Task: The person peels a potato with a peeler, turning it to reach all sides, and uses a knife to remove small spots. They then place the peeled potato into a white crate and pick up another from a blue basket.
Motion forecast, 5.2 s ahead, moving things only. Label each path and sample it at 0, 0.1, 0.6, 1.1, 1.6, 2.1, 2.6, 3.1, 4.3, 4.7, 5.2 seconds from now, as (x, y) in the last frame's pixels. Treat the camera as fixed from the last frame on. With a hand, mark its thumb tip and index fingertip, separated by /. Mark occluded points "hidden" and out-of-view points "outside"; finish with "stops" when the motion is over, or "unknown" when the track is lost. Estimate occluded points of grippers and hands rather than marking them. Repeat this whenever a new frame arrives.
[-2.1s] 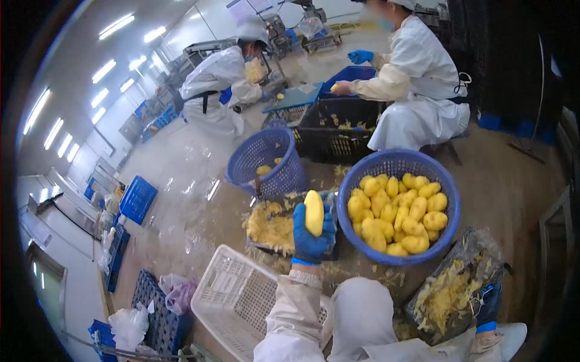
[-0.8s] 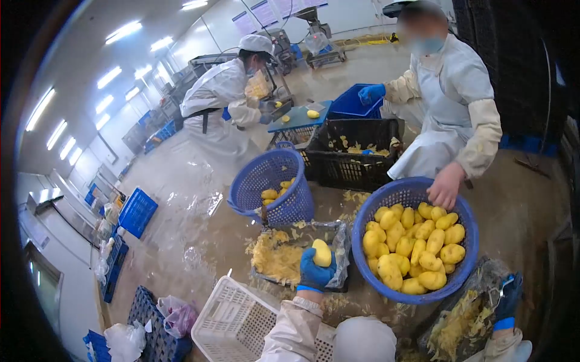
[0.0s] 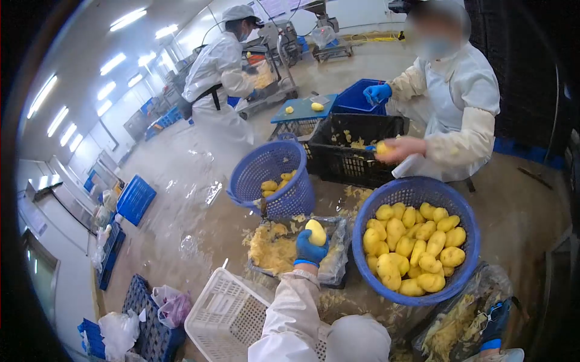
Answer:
pale peeled potato: (315, 233) (316, 234) (316, 232) (317, 227) (262, 322) outside stops
metal peeler with blue grip: (488, 316) (487, 316) (486, 317) (484, 318) (487, 326) (488, 336) (501, 342) (509, 343) (504, 330) (524, 332) (506, 337)
yellow oval potato: (430, 262) (430, 262) (430, 262) (430, 262) (430, 262) (430, 262) (444, 261) (486, 340) (487, 356) (481, 354) (479, 355)
left hand: (309, 231)/(312, 224) (309, 232)/(313, 225) (310, 231)/(312, 225) (309, 224)/(313, 218) (259, 325)/(261, 317) (388, 269)/(389, 251) (453, 277)/(456, 256) (507, 321)/(512, 323) (501, 359)/(505, 347) (501, 348)/(504, 346) (497, 346)/(498, 352)
right hand: (506, 304)/(504, 296) (505, 304)/(502, 297) (506, 307)/(504, 298) (503, 305)/(500, 305) (503, 309)/(501, 303) (505, 323)/(502, 323) (516, 330)/(511, 331) (525, 324)/(519, 324) (523, 322)/(520, 320) (528, 329)/(523, 328) (518, 331)/(514, 327)

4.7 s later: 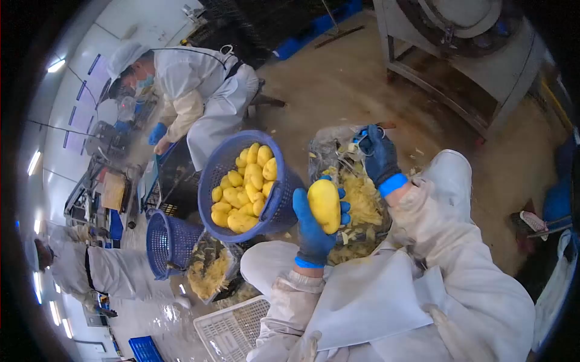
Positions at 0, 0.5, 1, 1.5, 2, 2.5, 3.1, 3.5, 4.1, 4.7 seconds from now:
metal peeler with blue grip: (357, 146) (349, 167) (349, 169) (345, 186) (349, 177) (349, 171) (359, 159) (343, 184) (363, 157) (356, 161)
yellow oval potato: (324, 205) (335, 205) (342, 204) (340, 198) (343, 207) (343, 208) (330, 202) (335, 199) (332, 200) (334, 207)
left hand: (303, 192)/(325, 182) (318, 190)/(338, 188) (350, 204)/(335, 185) (330, 187)/(338, 182) (325, 186)/(346, 185) (333, 195)/(339, 183) (314, 183)/(340, 186) (352, 204)/(343, 187) (339, 189)/(340, 183) (318, 190)/(348, 187)
right hand: (357, 139)/(351, 144) (356, 151)/(349, 153) (359, 145)/(351, 154) (358, 152)/(352, 156) (361, 142)/(355, 145) (360, 140)/(353, 145) (368, 140)/(358, 145) (357, 154)/(347, 158) (372, 139)/(363, 143) (364, 144)/(355, 151)

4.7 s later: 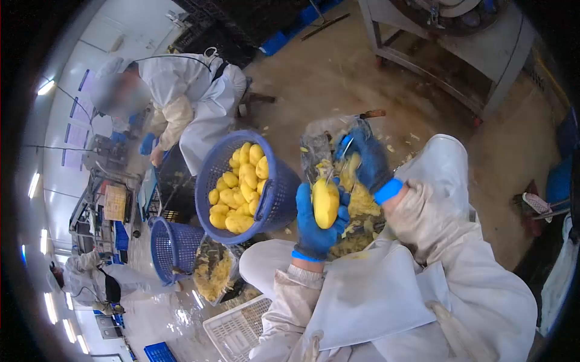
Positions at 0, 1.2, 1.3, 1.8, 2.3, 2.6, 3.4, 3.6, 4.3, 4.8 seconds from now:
metal peeler with blue grip: (343, 154) (342, 154) (353, 142) (350, 146) (336, 151) (330, 170) (332, 171) (338, 164) (350, 150) (336, 171)
yellow oval potato: (325, 203) (333, 198) (331, 201) (330, 201) (324, 205) (324, 202) (334, 202) (325, 197) (319, 177) (316, 179)
left hand: (305, 188)/(336, 182) (323, 191)/(329, 178) (321, 193)/(320, 177) (323, 197)/(305, 175) (313, 203)/(292, 180) (340, 203)/(319, 179) (309, 186)/(331, 181) (305, 184)/(323, 178) (298, 182)/(315, 172) (299, 178)/(312, 169)
right hand: (349, 136)/(341, 143) (344, 144)/(342, 141) (350, 139)/(345, 133) (346, 135)/(341, 134) (342, 135)/(333, 137) (352, 124)/(340, 135) (352, 132)/(343, 141) (349, 139)/(341, 146) (362, 127)/(349, 137) (346, 142)/(334, 151)

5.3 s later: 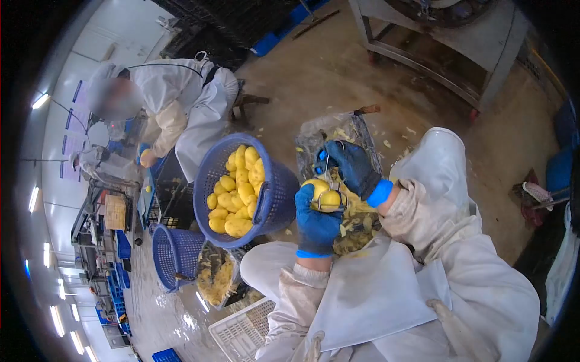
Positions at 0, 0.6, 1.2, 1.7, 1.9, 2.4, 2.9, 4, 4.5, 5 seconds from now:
metal peeler with blue grip: (328, 178) (340, 151) (326, 184) (342, 148) (335, 151) (331, 150) (335, 150) (323, 197) (335, 152) (338, 144)
yellow oval potato: (323, 195) (325, 208) (329, 210) (325, 211) (327, 210) (322, 208) stops
left hand: (303, 186)/(313, 180) (307, 190)/(326, 185) (307, 192)/(325, 184) (312, 198)/(307, 182) (312, 199)/(301, 180) (308, 197)/(302, 178) (303, 187)/(326, 183) (318, 191)/(318, 174) (308, 190)/(322, 184) (304, 189)/(318, 181)
right hand: (334, 142)/(325, 152) (344, 129)/(337, 135) (332, 145)/(327, 152) (350, 128)/(340, 136) (346, 127)/(338, 137) (335, 135)/(330, 138) (345, 126)/(337, 134) (319, 166)/(313, 176) (340, 135)/(333, 146) (341, 129)/(336, 138)

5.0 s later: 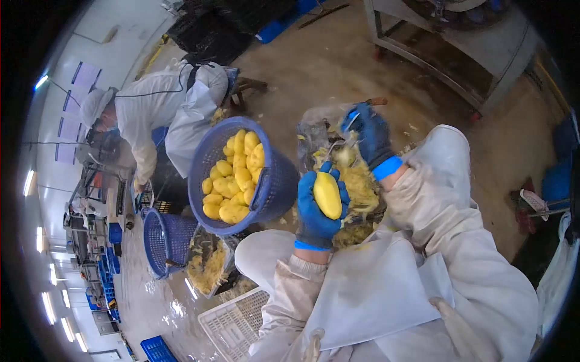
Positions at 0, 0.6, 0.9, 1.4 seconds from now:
metal peeler with blue grip: (346, 132) (327, 179) (353, 129) (350, 159)
yellow oval potato: (327, 195) (315, 194) (288, 197) (247, 306)
left hand: (310, 175)/(324, 169) (294, 178)/(308, 170) (264, 189)/(274, 178) (224, 299)/(216, 300)
right hand: (350, 117)/(345, 126) (341, 140)/(332, 145) (355, 107)/(344, 117) (345, 129)/(343, 140)

